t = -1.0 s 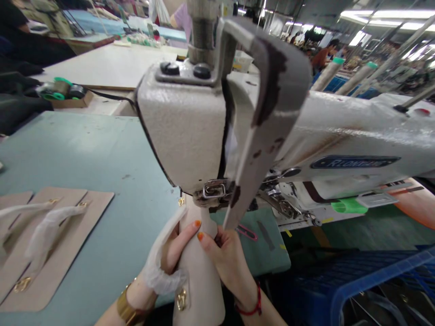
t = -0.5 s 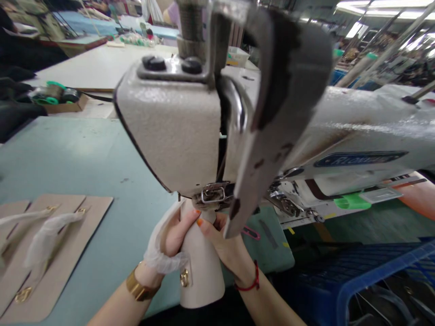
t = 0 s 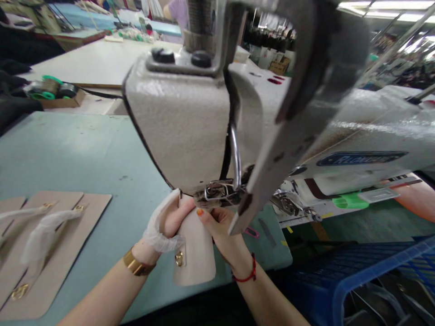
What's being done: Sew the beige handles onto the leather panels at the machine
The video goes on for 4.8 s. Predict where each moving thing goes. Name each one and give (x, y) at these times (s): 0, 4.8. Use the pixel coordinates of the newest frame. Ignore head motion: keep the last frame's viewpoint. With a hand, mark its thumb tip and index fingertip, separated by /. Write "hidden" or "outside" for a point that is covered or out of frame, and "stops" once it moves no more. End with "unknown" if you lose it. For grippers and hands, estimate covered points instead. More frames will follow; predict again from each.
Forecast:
beige leather panel with wrapped handle: (193, 240) (174, 214)
right hand: (200, 210)/(202, 225) (188, 211)/(184, 228)

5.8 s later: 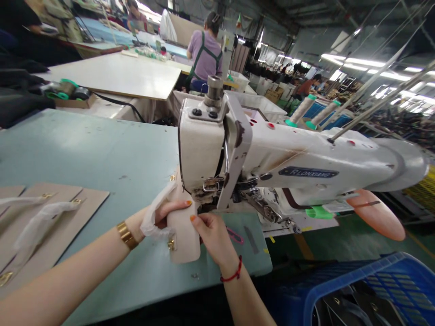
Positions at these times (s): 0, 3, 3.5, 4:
beige leather panel with wrapped handle: (181, 222) (183, 220) (187, 220) (191, 220)
left hand: (193, 203)/(196, 206) (191, 198)/(193, 192) unknown

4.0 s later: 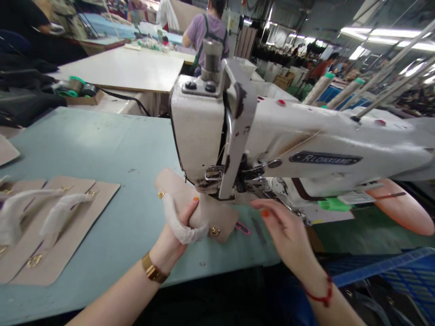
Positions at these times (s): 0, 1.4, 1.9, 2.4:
beige leather panel with wrapped handle: (197, 210) (194, 208) (190, 206) (183, 210)

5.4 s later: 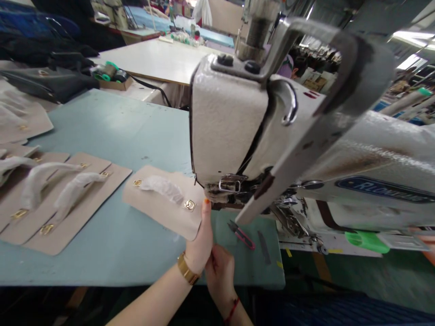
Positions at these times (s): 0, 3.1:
beige leather panel with wrapped handle: (165, 199) (176, 185)
left hand: (206, 201)/(201, 191) (191, 184)/(185, 185)
right hand: (208, 250)/(204, 260) (208, 195)/(193, 209)

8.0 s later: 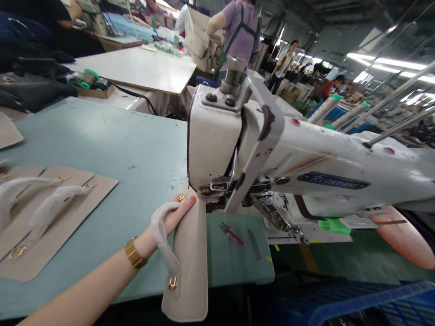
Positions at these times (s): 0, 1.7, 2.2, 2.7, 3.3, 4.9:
beige leather panel with wrapped handle: (186, 256) (135, 195) stops
beige leather panel with wrapped handle: (58, 217) (5, 244) (113, 299) (159, 214) (177, 188) (179, 187)
left hand: (196, 198)/(201, 196) (60, 212)/(63, 222) (126, 282)/(123, 244) (161, 223)/(166, 222) (179, 192)/(178, 190) (180, 203)/(177, 205)

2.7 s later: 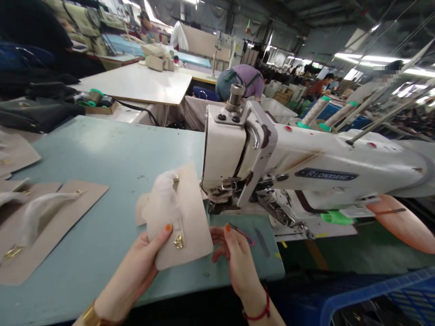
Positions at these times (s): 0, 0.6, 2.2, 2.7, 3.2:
beige leather panel with wrapped handle: (177, 216) (189, 192) (191, 191) (191, 189) (184, 189)
left hand: (176, 225)/(179, 226) (189, 196)/(187, 195) (191, 207)/(188, 209) unknown
right hand: (224, 224)/(205, 235) (208, 210)/(199, 225) (208, 206)/(193, 226) (205, 201)/(190, 222) (202, 204)/(192, 224)

